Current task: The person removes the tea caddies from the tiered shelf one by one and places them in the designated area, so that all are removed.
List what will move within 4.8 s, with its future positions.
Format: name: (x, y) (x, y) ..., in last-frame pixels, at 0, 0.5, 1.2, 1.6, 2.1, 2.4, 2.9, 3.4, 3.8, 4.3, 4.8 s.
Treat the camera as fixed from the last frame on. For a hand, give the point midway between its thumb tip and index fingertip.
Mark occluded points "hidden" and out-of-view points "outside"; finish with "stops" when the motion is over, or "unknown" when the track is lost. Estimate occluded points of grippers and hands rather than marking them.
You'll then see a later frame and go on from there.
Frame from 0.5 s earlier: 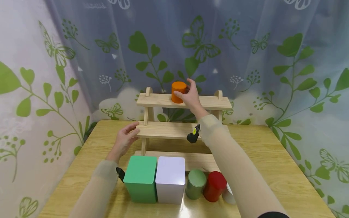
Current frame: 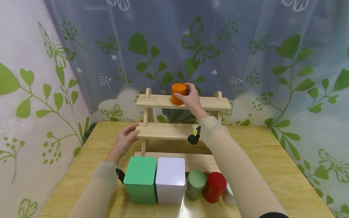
orange cylindrical tea caddy: (179, 94) (186, 96) (190, 99) (193, 103) (199, 110) (203, 114) (208, 120) (215, 128) (223, 134) (235, 143) (244, 147)
right hand: (180, 90) (186, 91) (191, 95) (194, 99) (200, 106) (203, 110) (208, 116) (216, 123) (224, 129) (235, 137) (245, 142)

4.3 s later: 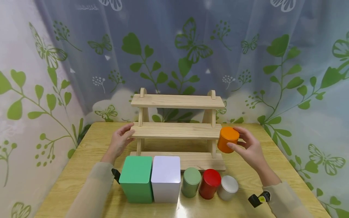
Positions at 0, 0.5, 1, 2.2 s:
orange cylindrical tea caddy: (228, 140) (237, 144) (246, 153) (250, 182)
right hand: (228, 135) (238, 139) (246, 147) (250, 173)

